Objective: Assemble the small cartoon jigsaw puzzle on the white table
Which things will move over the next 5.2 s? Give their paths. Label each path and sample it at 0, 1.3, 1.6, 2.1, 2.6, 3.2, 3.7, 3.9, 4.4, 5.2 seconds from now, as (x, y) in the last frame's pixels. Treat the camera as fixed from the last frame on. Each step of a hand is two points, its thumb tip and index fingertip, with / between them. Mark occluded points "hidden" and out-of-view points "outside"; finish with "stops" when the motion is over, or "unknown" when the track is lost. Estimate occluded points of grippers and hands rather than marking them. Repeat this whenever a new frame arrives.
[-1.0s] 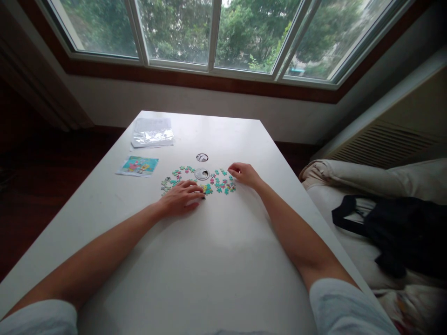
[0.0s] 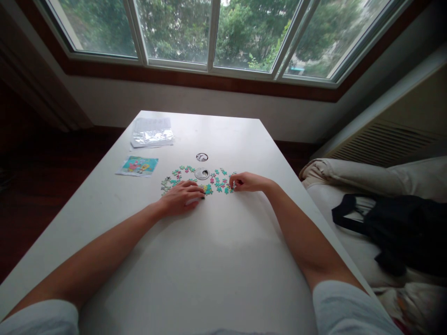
small jigsaw piece: (233, 186) (221, 183) (211, 189) (204, 190) (197, 188) (195, 189) (195, 190) (195, 191) (197, 191) (198, 191)
left hand: (196, 203)/(206, 199) (197, 197)/(204, 198) (198, 191)/(201, 191) (199, 192)/(201, 190) (194, 189)/(197, 189) (192, 191)/(196, 190) (194, 194)/(194, 193) (197, 197)/(194, 193) (196, 197)/(197, 192) (197, 196)/(199, 193)
right hand: (237, 191)/(233, 189) (220, 187)/(221, 181) (211, 193)/(212, 186) (206, 193)/(210, 190) (211, 187)/(211, 185) (211, 189)/(209, 191) (209, 190)/(208, 191) (209, 193)/(206, 190) stops

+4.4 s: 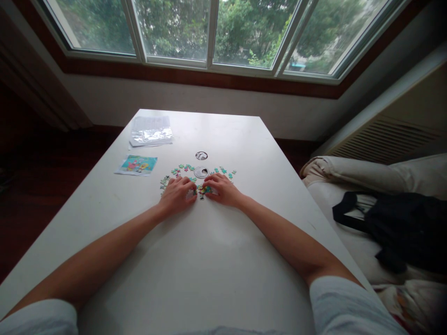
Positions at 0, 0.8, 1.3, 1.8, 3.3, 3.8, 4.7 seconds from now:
smaller bunch of loose jigsaw pieces: (224, 172) (224, 172) (224, 172) (224, 172) (224, 172) (224, 172) (215, 181)
left hand: (195, 195)/(196, 191) (196, 194)/(197, 192) (196, 196)/(199, 195) (196, 194)/(198, 190) (197, 194)/(198, 192) (196, 195)/(200, 195) (185, 183)/(181, 170)
right hand: (207, 195)/(203, 188) (206, 195)/(203, 189) (206, 195)/(202, 188) (206, 196)/(202, 186) (205, 196)/(202, 187) (215, 178)/(213, 179) (213, 183)/(210, 173)

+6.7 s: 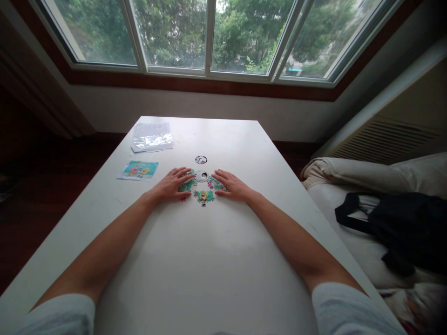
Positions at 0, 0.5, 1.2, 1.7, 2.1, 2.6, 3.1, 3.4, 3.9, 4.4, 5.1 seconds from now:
larger bunch of loose jigsaw pieces: (187, 183) (187, 183) (186, 182) (180, 175) stops
left hand: (190, 194)/(196, 177) (192, 191)/(197, 176) (192, 187)/(197, 175) (195, 196)/(203, 183) (198, 202)/(205, 194) (197, 200)/(207, 190) (197, 191)/(200, 190) (198, 186)/(200, 187) (204, 188)/(203, 186) stops
right hand: (216, 193)/(211, 176) (213, 187)/(209, 181) (213, 186)/(210, 183) (214, 184)/(212, 183) (215, 185)/(213, 182) (215, 185)/(212, 185) (215, 181)/(214, 182) (210, 184)/(212, 181) (207, 187)/(209, 184) stops

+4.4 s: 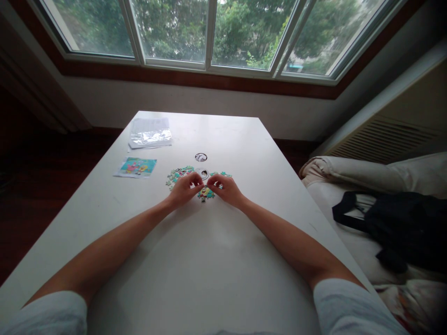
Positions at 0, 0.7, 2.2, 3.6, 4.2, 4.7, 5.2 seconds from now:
pink and teal jigsaw piece: (205, 185) (206, 185) (198, 192) stops
left hand: (204, 185)/(201, 186) (204, 185)/(202, 186) (197, 193)/(197, 192) (197, 194)/(201, 198) (196, 195)/(199, 196) (193, 195)/(197, 197) (184, 174)/(183, 176)
right hand: (209, 185)/(209, 186) (209, 186)/(211, 186) (206, 193)/(207, 193) stops

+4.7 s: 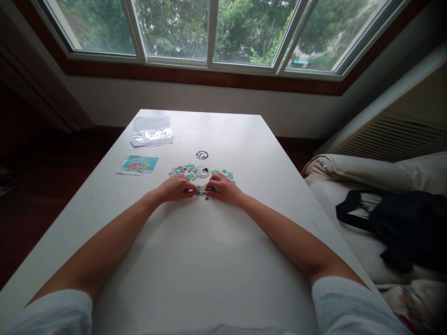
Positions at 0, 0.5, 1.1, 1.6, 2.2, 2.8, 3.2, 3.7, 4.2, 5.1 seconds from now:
small jigsaw piece: hidden hidden hidden hidden hidden hidden (173, 173) (173, 172) (172, 173) (199, 181)
left hand: (194, 192)/(198, 194) (185, 172)/(185, 173) (168, 175)/(169, 174) (169, 174)/(171, 174) (170, 174)/(171, 173) (169, 176)/(170, 175) (169, 176)/(173, 173) (172, 175)/(173, 174) (171, 176)/(171, 175) (198, 182)/(200, 182)

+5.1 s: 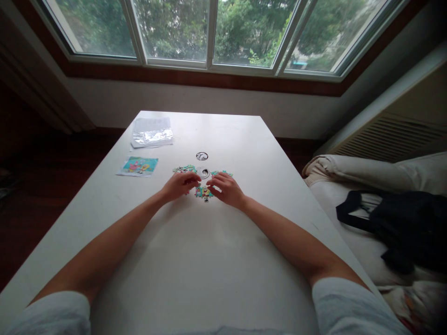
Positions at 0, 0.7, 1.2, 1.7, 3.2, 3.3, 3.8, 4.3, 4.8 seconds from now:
small jigsaw piece: (199, 182) (202, 184) (199, 191) (198, 192) (201, 193) (202, 193) (199, 198) stops
left hand: (198, 184)/(200, 183) (201, 185)/(202, 186) (197, 191)/(199, 191) (196, 192)/(199, 192) (201, 196)/(200, 189) (201, 195)/(202, 186) (179, 171)/(181, 168) stops
right hand: (209, 188)/(208, 188) (208, 193)/(204, 193) (205, 197)/(206, 200) (204, 197)/(207, 200) (209, 190)/(211, 193) (210, 188)/(210, 189) (208, 190)/(207, 191) stops

